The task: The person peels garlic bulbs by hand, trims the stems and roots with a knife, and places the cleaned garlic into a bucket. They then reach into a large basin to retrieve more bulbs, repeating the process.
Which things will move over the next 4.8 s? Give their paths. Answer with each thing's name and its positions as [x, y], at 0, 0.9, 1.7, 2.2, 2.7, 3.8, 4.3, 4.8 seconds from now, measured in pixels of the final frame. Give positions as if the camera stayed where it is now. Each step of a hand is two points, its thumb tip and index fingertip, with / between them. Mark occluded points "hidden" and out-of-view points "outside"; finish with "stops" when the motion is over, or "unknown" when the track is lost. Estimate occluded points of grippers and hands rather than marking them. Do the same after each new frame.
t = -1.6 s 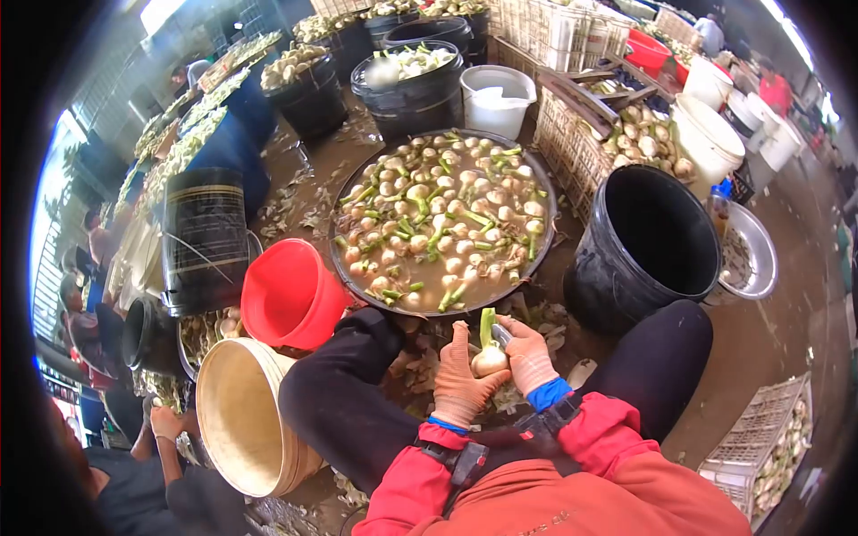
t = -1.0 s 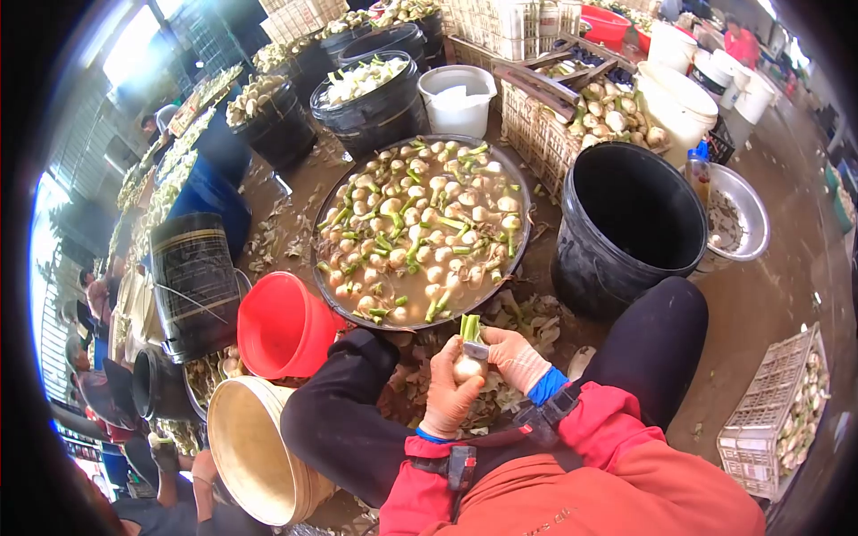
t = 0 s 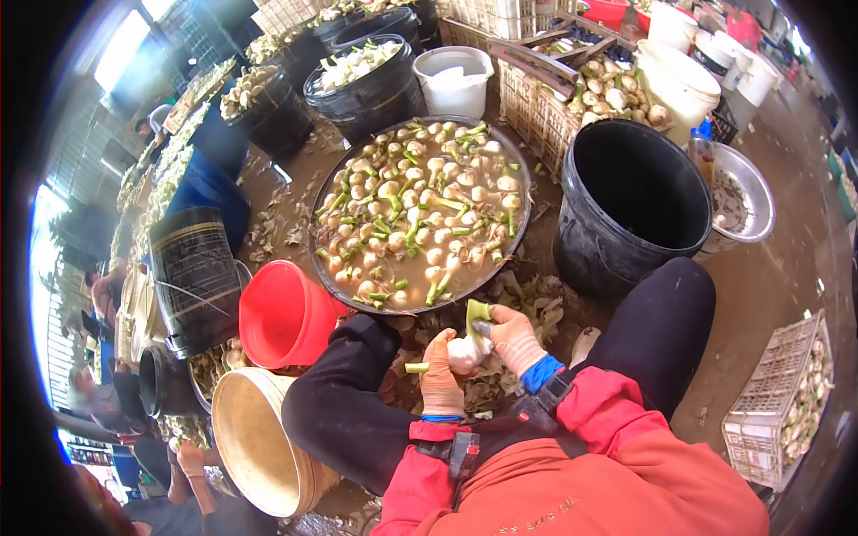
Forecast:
small metal knife: [483, 327] [494, 319] [482, 362] [485, 318] [478, 349] [472, 340] [482, 313] [486, 328]
garlic bulb with green stem: [460, 355] hidden hidden [473, 332] [451, 345] hidden hidden hidden
garlic bulb with green stem: hidden hidden hidden hidden hidden hidden [462, 277] [465, 331]
left hand: [437, 341]/[446, 335] [431, 334]/[438, 337] [438, 333]/[438, 330] [489, 341]/[483, 328] [425, 337]/[443, 334] [448, 269]/[432, 266] [446, 270]/[447, 259] [479, 341]/[447, 323]
right hand: [474, 323]/[473, 310] [488, 312]/[478, 294] [479, 359]/[493, 355] [484, 319]/[478, 321] [476, 349]/[471, 333] [473, 341]/[465, 332] [487, 314]/[488, 281] [483, 324]/[481, 296]

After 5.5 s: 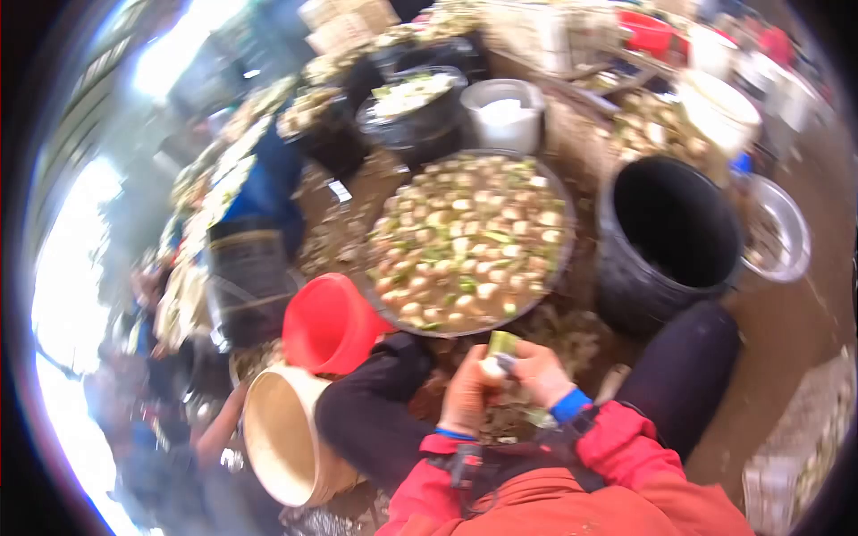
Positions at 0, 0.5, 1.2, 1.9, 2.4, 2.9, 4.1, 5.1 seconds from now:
small metal knife: [505, 360] [508, 353] [519, 355] [511, 360] [500, 381] [498, 383] [501, 359] [502, 356]
garlic bulb with green stem: [492, 367] [483, 361] [488, 382] [489, 372] [466, 367] [379, 324] hidden hidden
left hand: [487, 364]/[491, 351] [455, 355]/[478, 352] [471, 370]/[491, 367] [470, 363]/[481, 364] [440, 361]/[467, 361] [358, 320]/[368, 319] [494, 365]/[479, 346] [501, 374]/[480, 349]
right hand: [505, 365]/[495, 351] [503, 357]/[492, 337] [514, 353]/[510, 341] [505, 359]/[501, 345] [505, 377]/[497, 363] [496, 383]/[493, 372] [501, 359]/[495, 339] [495, 354]/[494, 342]

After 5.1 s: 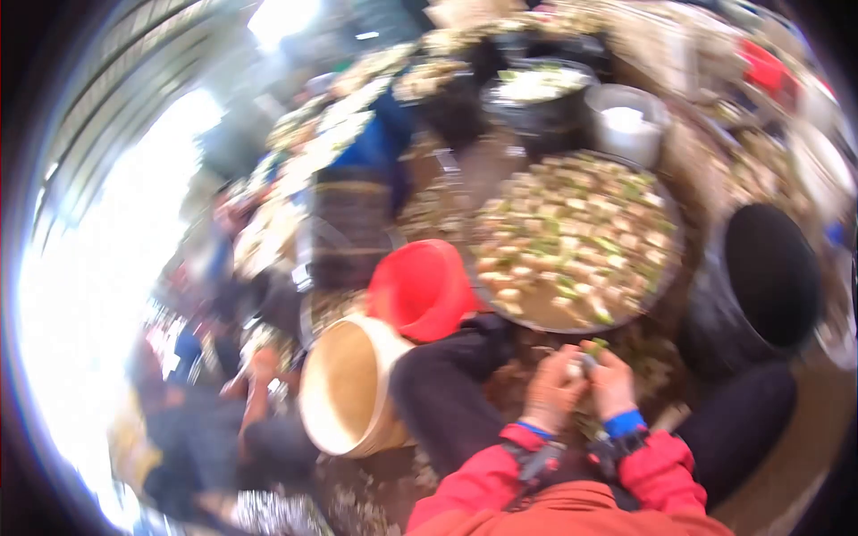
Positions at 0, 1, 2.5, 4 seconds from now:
left hand: [582, 379]/[571, 350] [555, 358]/[554, 353] [561, 369]/[563, 362] [578, 318]/[580, 311]

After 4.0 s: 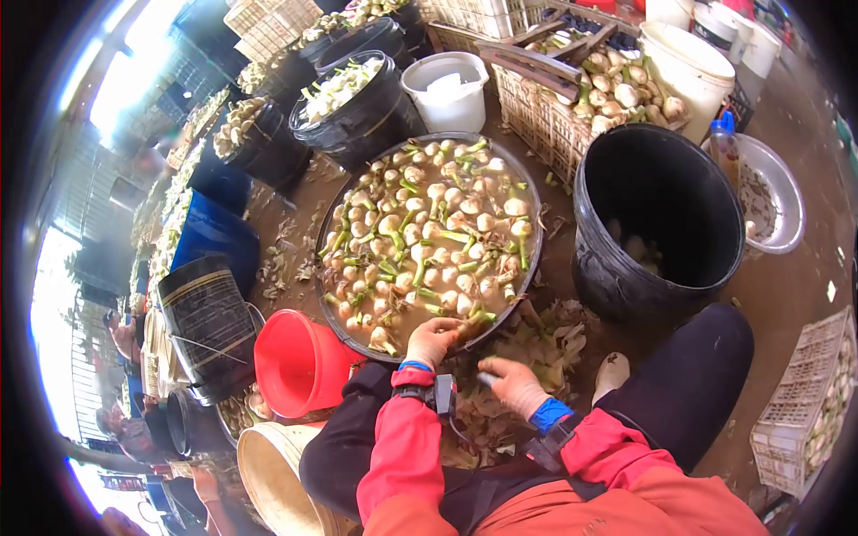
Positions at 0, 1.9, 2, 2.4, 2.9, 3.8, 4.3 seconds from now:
small metal knife: [487, 379] [490, 387] [491, 383] [486, 391] [497, 375] [533, 349] [501, 377]
garlic bulb with green stem: [460, 331] [476, 399] [479, 401] [468, 402] [478, 405] [457, 401] [460, 398]
left hand: [456, 333]/[455, 323] [468, 400]/[482, 383] [496, 411]/[461, 384] [442, 390]/[471, 391] [474, 417]/[469, 389] [440, 404]/[439, 390] [443, 404]/[441, 388]
right hand: [484, 381]/[480, 366] [488, 386]/[481, 383] [486, 382]/[477, 379] [483, 396]/[464, 382] [495, 377]/[483, 371] [522, 349]/[518, 331] [502, 375]/[496, 358]

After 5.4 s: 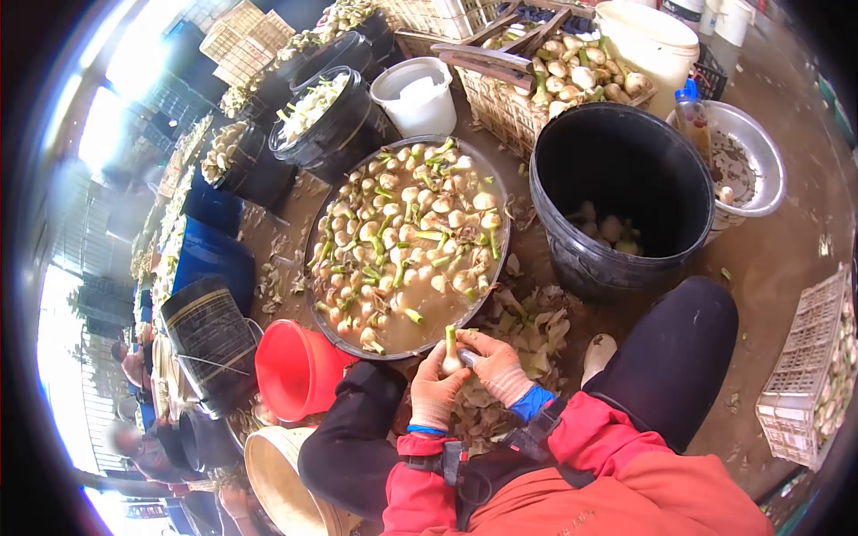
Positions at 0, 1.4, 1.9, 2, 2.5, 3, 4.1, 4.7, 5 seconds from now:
small metal knife: [468, 356] hidden hidden [487, 355] [475, 379] [465, 373] [476, 365] [462, 386] [455, 399]
garlic bulb with green stem: [452, 363] [458, 381] [467, 388] [450, 385] [284, 374] hidden hidden hidden hidden
garlic bulb with green stem: hidden hidden hidden hidden hidden hidden [465, 381] [435, 386] [420, 383]
left hand: [471, 371]/[454, 341] [434, 386]/[434, 374] [450, 388]/[451, 382] [428, 393]/[428, 375] [279, 398]/[287, 367] [407, 313]/[412, 296] [477, 386]/[452, 362] [412, 388]/[425, 364] [368, 381]/[389, 364]
right hand: [461, 356]/[458, 333] [451, 361]/[442, 350] [469, 367]/[462, 352] [480, 350]/[475, 337] [467, 379]/[463, 369] [463, 372]/[458, 358] [472, 362]/[465, 343] [456, 385]/[449, 371] [449, 403]/[444, 393]

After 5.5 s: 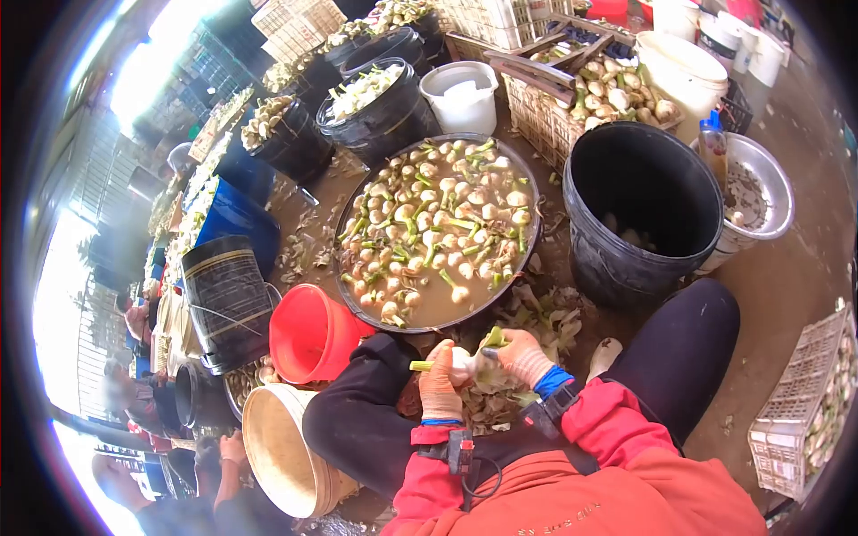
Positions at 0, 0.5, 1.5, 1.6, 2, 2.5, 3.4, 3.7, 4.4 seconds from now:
small metal knife: [489, 354] [469, 372] [477, 362] [477, 360] [480, 353] [482, 347] [480, 354] [480, 356] [467, 377]
garlic bulb with green stem: [457, 363] [452, 367] [461, 367] [479, 370] [462, 365] [457, 363] [450, 358] [457, 362] [447, 361]
left hand: [441, 350]/[446, 345] [427, 356]/[443, 354] [445, 358]/[450, 355] [467, 361]/[470, 352] [461, 360]/[451, 351] [440, 358]/[457, 353] [437, 357]/[445, 345] [451, 361]/[442, 348] [422, 359]/[443, 354]
right hand: [484, 354]/[484, 347] [459, 373]/[459, 346] [481, 361]/[476, 350] [493, 355]/[493, 344] [478, 351]/[469, 331] [479, 346]/[469, 329] [497, 350]/[491, 332] [481, 353]/[475, 329] [462, 354]/[451, 345]

